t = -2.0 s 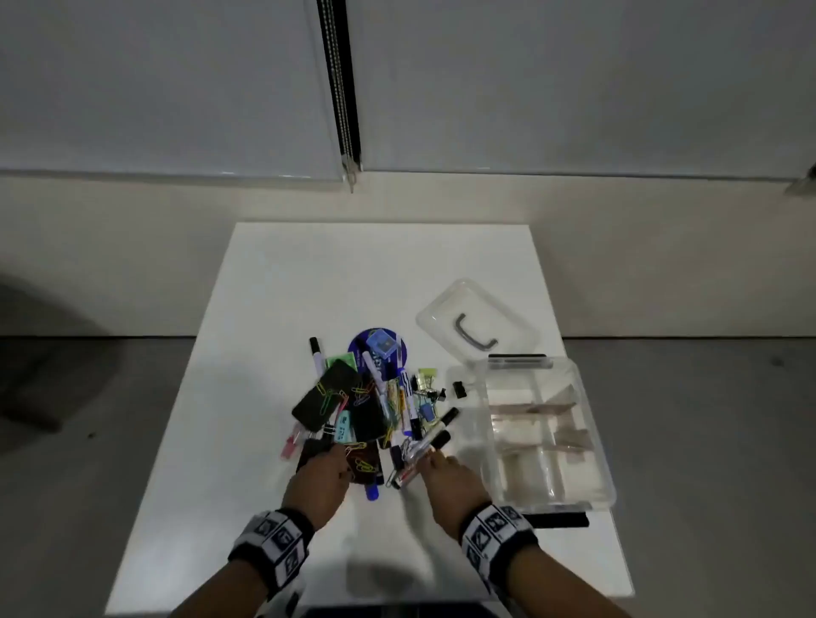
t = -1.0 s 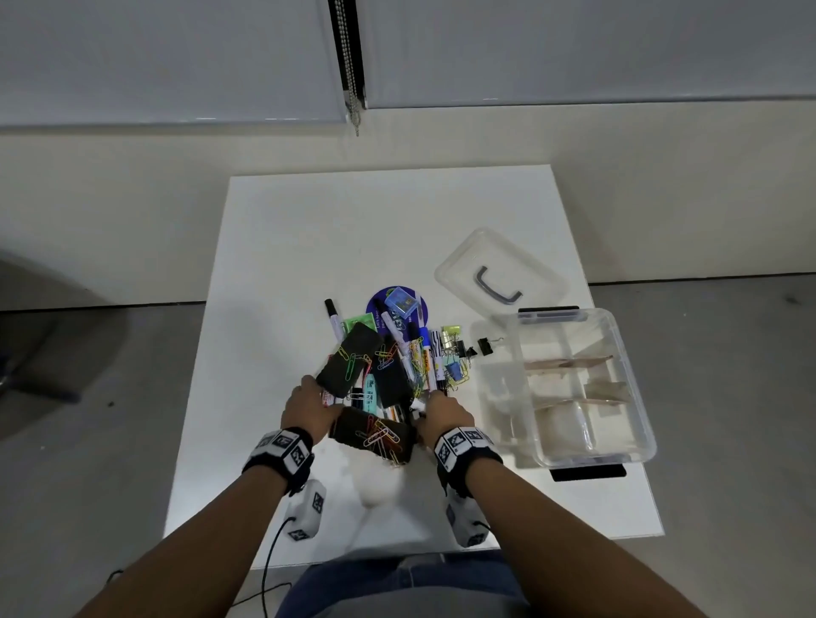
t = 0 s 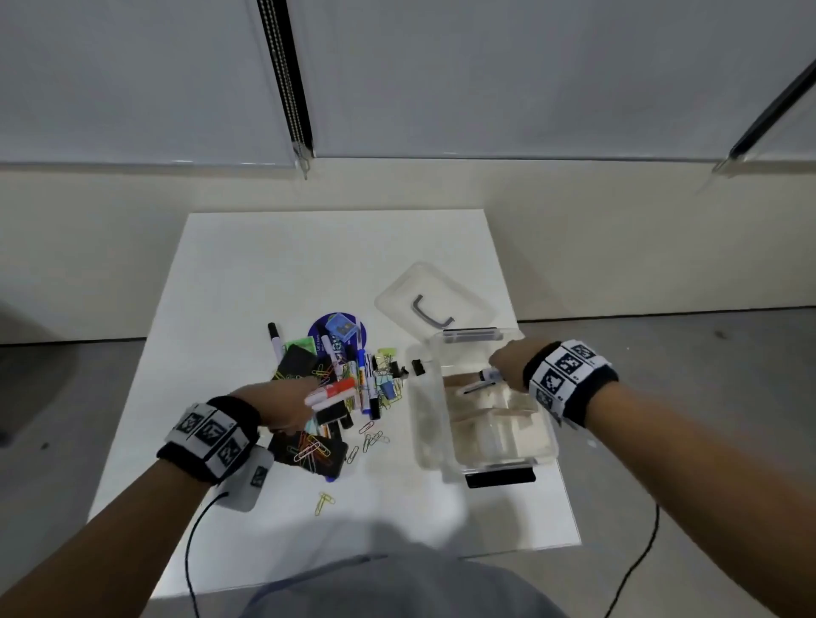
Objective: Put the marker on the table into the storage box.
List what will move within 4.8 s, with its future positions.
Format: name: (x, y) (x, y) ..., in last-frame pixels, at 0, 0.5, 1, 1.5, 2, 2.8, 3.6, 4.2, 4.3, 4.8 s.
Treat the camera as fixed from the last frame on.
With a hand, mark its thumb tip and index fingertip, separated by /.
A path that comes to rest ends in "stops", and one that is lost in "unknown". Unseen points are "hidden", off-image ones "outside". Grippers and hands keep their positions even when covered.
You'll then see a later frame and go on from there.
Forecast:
bunch of black-capped markers: (479, 382) (468, 404) (468, 402) (469, 401) (469, 401) (469, 401) (469, 401) (469, 401) hidden hidden
red-capped marker bunch: (331, 392) (454, 377) (473, 391) (490, 402) (490, 402) (490, 402) (490, 402) (490, 402) (490, 402) hidden
bunch of blue-capped marker and pens: (367, 384) (367, 384) (363, 374) (359, 366) (363, 378) (355, 372) (380, 375) (493, 360) (482, 386) (473, 408)
teal highlighter and white marker bunch: (305, 410) (305, 410) (305, 410) (305, 410) (307, 413) (292, 396) (315, 391) (400, 372) (424, 373) (492, 396)
left hand: (312, 413)/(309, 408) (436, 387)/(435, 377) (396, 371)/(402, 372) (292, 412)/(290, 402) (301, 415)/(285, 411) (296, 407)/(281, 414) (311, 410)/(307, 411) (396, 388)/(392, 365) (416, 390)/(414, 371) (460, 395)/(466, 381)
right hand: (498, 373)/(511, 377) (494, 385)/(490, 388) (459, 359)/(446, 346) (359, 400)/(374, 373) (359, 406)/(370, 410) (361, 397)/(369, 388) (379, 401)/(400, 377) (518, 371)/(518, 363) (506, 392)/(501, 379) (537, 374)/(530, 353)

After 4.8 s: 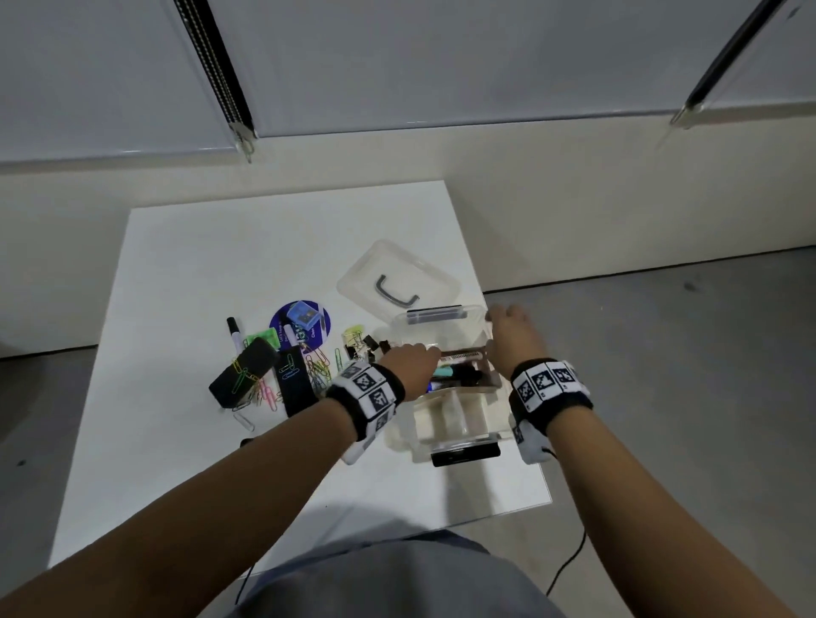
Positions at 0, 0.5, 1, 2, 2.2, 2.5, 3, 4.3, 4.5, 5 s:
teal highlighter and white marker bunch: (451, 372) (435, 384) stops
small black box: (242, 372) (242, 372) (246, 367) (282, 400) (284, 407) (283, 410) (295, 428) (404, 357) (409, 346) (415, 288)
small black box: (294, 380) (294, 380) (286, 371) (306, 373) (302, 373) (305, 373) (327, 358) (416, 339) (420, 328) (408, 279)
left hand: (421, 374)/(428, 359) (411, 337)/(420, 336) (266, 388)/(243, 349) (274, 367)/(278, 388) (272, 374)/(274, 377) (294, 369)/(297, 376) (305, 384)/(321, 348) (395, 311)/(394, 320) (398, 301)/(392, 301) (327, 339)/(321, 346)
right hand: (496, 345)/(490, 325) (465, 348)/(461, 314) (286, 402)/(318, 368) (299, 362)/(314, 375) (294, 378)/(314, 390) (299, 375)/(318, 391) (337, 373)/(351, 343) (416, 315)/(414, 327) (415, 314)/(418, 314) (435, 283)/(420, 261)

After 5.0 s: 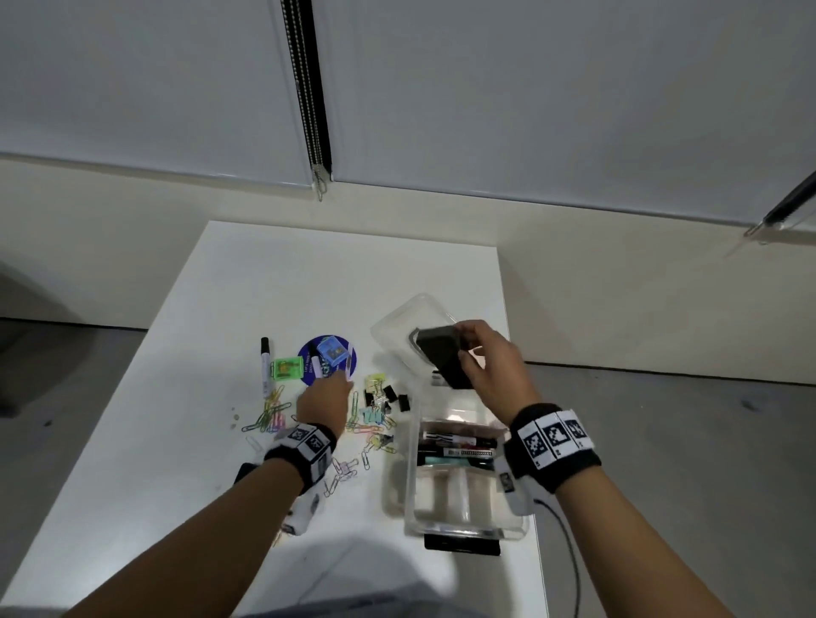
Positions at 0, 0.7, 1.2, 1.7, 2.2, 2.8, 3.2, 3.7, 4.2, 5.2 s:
small black box: (445, 357) (436, 414) (453, 413) stops
small black box: (440, 347) (436, 410) (452, 409) stops
small black box: (246, 474) (246, 474) (265, 480) (283, 431) (298, 449) (403, 384) (449, 395) (439, 404) (438, 406) (452, 403)
left hand: (348, 383)/(341, 388) (411, 394)/(407, 407) (252, 508)/(268, 464) (296, 434)/(301, 411) (296, 414)/(294, 415) (381, 363)/(385, 367) (435, 416)/(424, 404) (432, 416)/(424, 412) (427, 415)/(421, 414) (301, 444)/(285, 439)
right hand: (466, 355)/(456, 330) (440, 408)/(442, 403) (300, 464)/(305, 456) (302, 437)/(316, 434) (323, 424)/(331, 453) (424, 393)/(423, 379) (464, 438)/(473, 415) (461, 412)/(454, 399) (457, 417)/(453, 404) (312, 439)/(329, 421)

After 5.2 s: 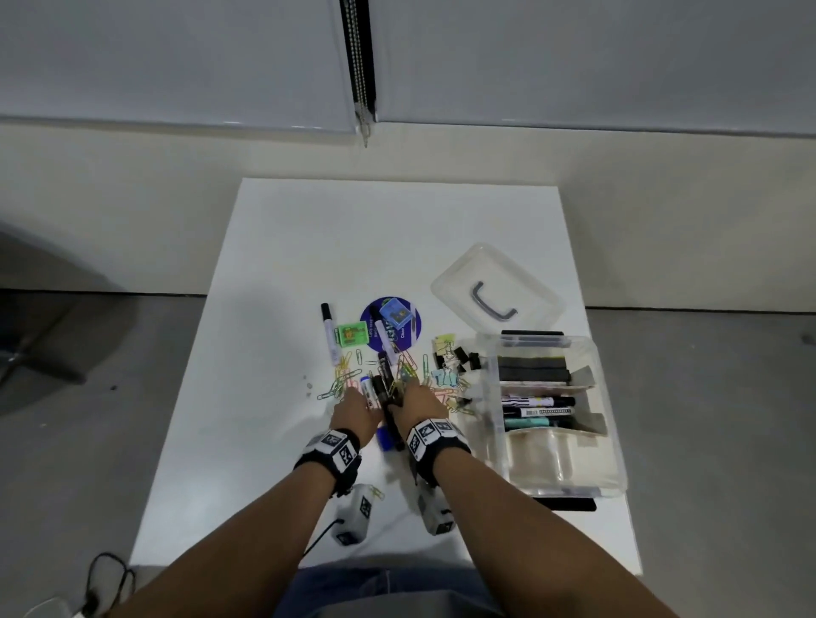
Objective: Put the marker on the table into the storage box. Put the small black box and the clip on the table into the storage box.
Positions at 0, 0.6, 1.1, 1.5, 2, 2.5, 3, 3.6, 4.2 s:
bunch of black markers: (386, 395) (392, 380) (421, 385) (534, 389) (519, 404) (535, 402) (535, 402) (535, 402) hidden
blue-capped white marker: (374, 405) (330, 326) (388, 332) (417, 341) (501, 347) (557, 400) (540, 414) (547, 410) (547, 410)
black-capped white marker: (330, 334) (327, 319) (386, 339) (426, 347) (510, 347) (563, 398) (544, 409) (539, 396) (539, 396)
black-capped white marker: (384, 336) (384, 336) (390, 348) (431, 347) (516, 344) (565, 399) (545, 412) hidden hidden
left hand: (380, 411)/(363, 406) (334, 348)/(316, 339) (371, 345)/(385, 324) (387, 349)/(398, 336) (487, 365)/(480, 356) (545, 408)/(537, 390) (532, 405)/(550, 404) (346, 343)/(359, 322) (361, 325)/(353, 318)
right hand: (393, 406)/(405, 386) (389, 397)/(408, 394) (425, 407)/(427, 401) (572, 389)/(556, 375) (561, 404)/(549, 403) (609, 423)/(601, 380) (595, 427)/(598, 378) (418, 354)/(412, 324) (388, 338)/(387, 307)

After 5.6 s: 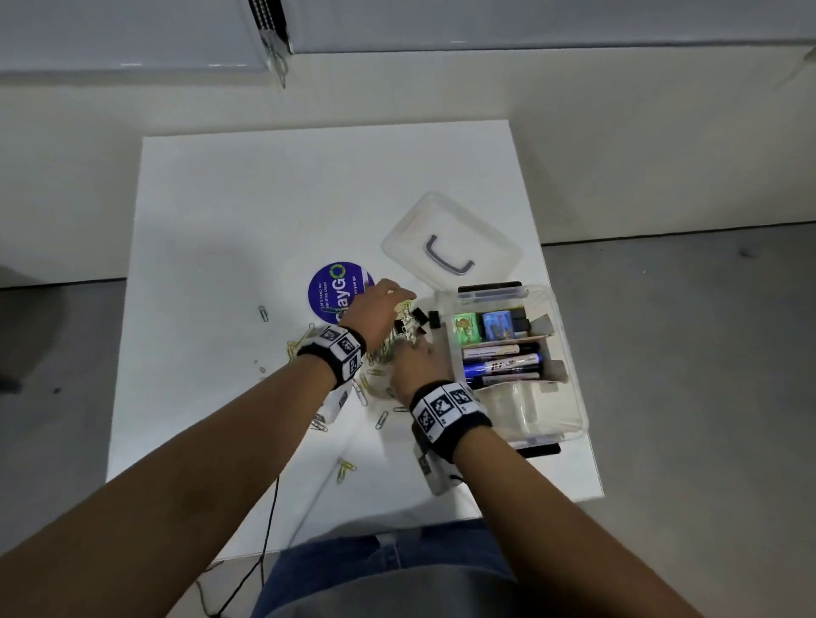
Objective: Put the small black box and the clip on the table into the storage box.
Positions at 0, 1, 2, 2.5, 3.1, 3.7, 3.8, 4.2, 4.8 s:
handful of binder clips: (411, 319) (379, 338) (504, 418) hidden hidden hidden hidden hidden hidden
black binder clips: (433, 319) (433, 319) (433, 319) (431, 327) (414, 339) (400, 349) (400, 346) (448, 350) (459, 368)
left hand: (386, 314)/(410, 297) (367, 353)/(372, 336) (496, 428)/(497, 393) (393, 332)/(406, 316) (373, 339)/(385, 320) (367, 326)/(369, 328) (374, 333)/(371, 342) (395, 359)/(395, 352) (376, 361)/(375, 354)
right hand: (402, 369)/(402, 346) (407, 355)/(413, 340) (513, 401)/(502, 401) (458, 352)/(443, 344) (400, 342)/(422, 308) (402, 344)/(416, 330) (399, 341)/(409, 329) (441, 361)/(445, 346) (460, 408)/(474, 395)

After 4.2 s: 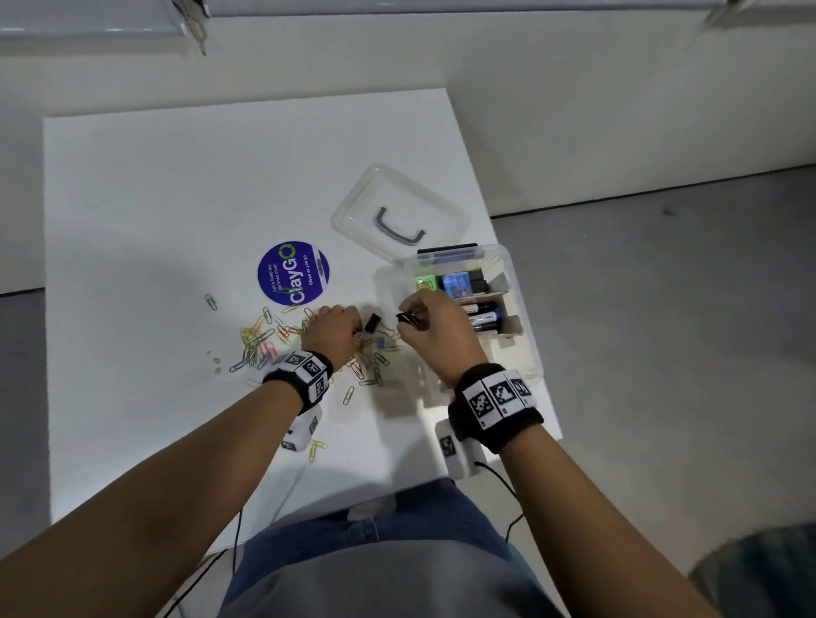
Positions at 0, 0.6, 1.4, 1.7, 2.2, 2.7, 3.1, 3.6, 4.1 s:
black binder clips: (408, 319) (420, 334) (437, 356) stops
yellow binder clip: hidden hidden (380, 324) (444, 374) stops
black binder clip: (372, 324) (372, 324) (372, 324) (372, 324) (360, 322) (349, 321) (341, 315) hidden hidden
left hand: (356, 334)/(356, 327) (337, 337)/(335, 331) (402, 331)/(392, 329) (446, 366)/(452, 339) (368, 337)/(375, 323) (344, 327)/(344, 309) (340, 321)/(337, 310) (333, 349)/(338, 338) (334, 342)/(328, 340)
right hand: (401, 325)/(403, 310) (424, 370)/(436, 355) (520, 350)/(504, 308) (523, 333)/(505, 298) (371, 370)/(356, 355) (376, 351)/(388, 330) (365, 341)/(366, 334) (364, 359)/(393, 327) (365, 351)/(376, 333)

